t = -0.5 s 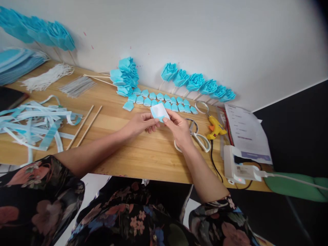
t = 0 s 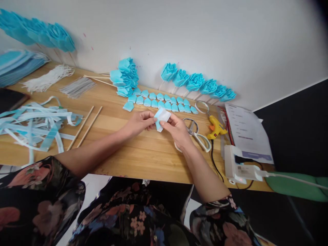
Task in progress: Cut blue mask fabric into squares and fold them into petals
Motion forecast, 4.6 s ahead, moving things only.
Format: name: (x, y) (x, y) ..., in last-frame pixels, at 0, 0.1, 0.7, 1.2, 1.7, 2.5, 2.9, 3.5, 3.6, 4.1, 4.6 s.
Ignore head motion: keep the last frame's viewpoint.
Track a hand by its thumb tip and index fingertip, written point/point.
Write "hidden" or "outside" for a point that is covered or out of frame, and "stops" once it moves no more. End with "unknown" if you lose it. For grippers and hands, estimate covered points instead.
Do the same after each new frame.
folded blue and white mask fabric square: (161, 118) (162, 118) (161, 126) (158, 127) (157, 126) (156, 124) (159, 121) (158, 122) (157, 122) (158, 122) (164, 119)
left hand: (160, 119)/(156, 123) (160, 119)/(156, 123) (163, 123)/(159, 129) (160, 120)/(157, 128) (160, 118)/(158, 124) stops
right hand: (159, 122)/(159, 117) (159, 121)/(160, 118) (161, 120)/(161, 119) (164, 122)/(160, 120) (164, 123)/(158, 121) (159, 122)/(160, 126) (163, 119)/(163, 124) (161, 120)/(162, 125) (161, 120)/(162, 125) (159, 123)/(162, 127) (164, 119)/(167, 125)

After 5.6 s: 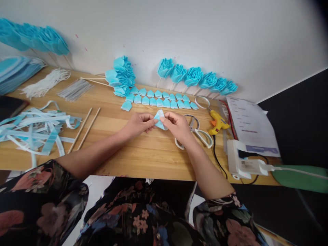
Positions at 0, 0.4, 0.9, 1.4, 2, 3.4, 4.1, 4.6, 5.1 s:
left hand: (160, 122)/(155, 127) (160, 124)/(155, 129) (158, 117)/(154, 125) (159, 119)/(155, 124) (158, 116)/(152, 119) (160, 123)/(154, 124) (157, 116)/(153, 121) (161, 121)/(154, 125) (161, 125)/(154, 128)
right hand: (159, 119)/(163, 124) (166, 111)/(164, 118) (162, 116)/(166, 123) (161, 117)/(166, 124) (164, 118)/(160, 110) (157, 120)/(165, 126) (162, 115)/(168, 123) (157, 119)/(163, 125) (164, 113)/(163, 120)

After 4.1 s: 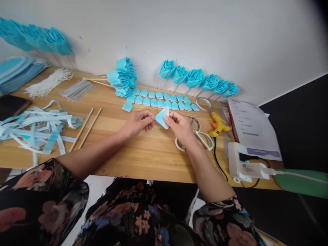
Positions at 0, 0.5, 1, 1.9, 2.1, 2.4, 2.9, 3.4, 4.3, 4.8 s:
folded blue and white mask fabric square: (162, 118) (160, 120) (162, 125) (157, 117) (156, 115) (156, 115) (156, 115) (158, 115) (158, 118) (159, 119)
left hand: (158, 117)/(154, 122) (161, 122)/(155, 126) (161, 126)/(155, 129) (160, 119)/(153, 123) (158, 117)/(152, 120) (159, 118)/(152, 122) (161, 119)/(152, 124) (161, 121)/(154, 125) (158, 122)/(154, 126) (161, 124)/(155, 126)
right hand: (163, 116)/(169, 124) (158, 120)/(164, 126) (165, 114)/(164, 121) (164, 117)/(162, 113) (162, 122)/(159, 112) (158, 123)/(157, 124) (158, 120)/(160, 122) (159, 121)/(158, 117) (158, 121)/(162, 124) (161, 118)/(161, 123)

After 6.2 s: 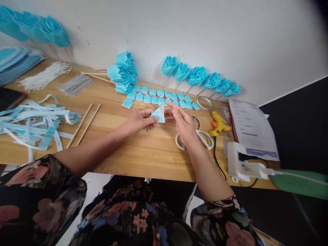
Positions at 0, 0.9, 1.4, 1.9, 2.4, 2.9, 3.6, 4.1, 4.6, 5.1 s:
folded blue and white mask fabric square: (159, 115) (159, 121) (159, 120) (161, 122) (158, 120) (158, 119) (158, 113) (161, 123) (160, 121) (159, 121)
left hand: (161, 119)/(154, 123) (162, 123)/(155, 126) (163, 121)/(156, 125) (162, 125)/(156, 128) (162, 122)/(155, 125) (163, 120)/(156, 125) (161, 117)/(155, 122) (163, 125)/(157, 128) (163, 121)/(156, 125) (162, 120)/(156, 125)
right hand: (172, 109)/(164, 103) (163, 117)/(157, 118) (163, 118)/(155, 118) (161, 118)/(161, 115) (164, 118)/(157, 117) (165, 118)/(154, 116) (162, 118)/(159, 118) (161, 119)/(161, 118) (166, 117)/(157, 117) (165, 118)/(156, 117)

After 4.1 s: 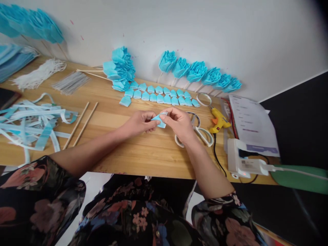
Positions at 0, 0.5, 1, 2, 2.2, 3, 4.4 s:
folded blue and white mask fabric square: (160, 120) (159, 118) (158, 118) (157, 116) stops
left hand: (162, 123)/(156, 126) (162, 119)/(154, 123) (161, 118)/(155, 123) stops
right hand: (160, 116)/(160, 116) (165, 115)/(156, 115) (164, 115)/(155, 115) (164, 115)/(153, 112) (163, 116)/(153, 112) (163, 113)/(158, 107) (162, 114)/(157, 108)

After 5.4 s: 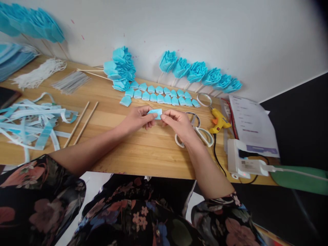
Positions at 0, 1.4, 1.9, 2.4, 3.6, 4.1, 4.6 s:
folded blue and white mask fabric square: (156, 114) (157, 115) (156, 114) (156, 115) (160, 122) stops
left hand: (158, 115)/(153, 120) (158, 116)/(154, 119) (157, 115)/(152, 118) (158, 116)/(152, 119) (161, 123)/(156, 125) stops

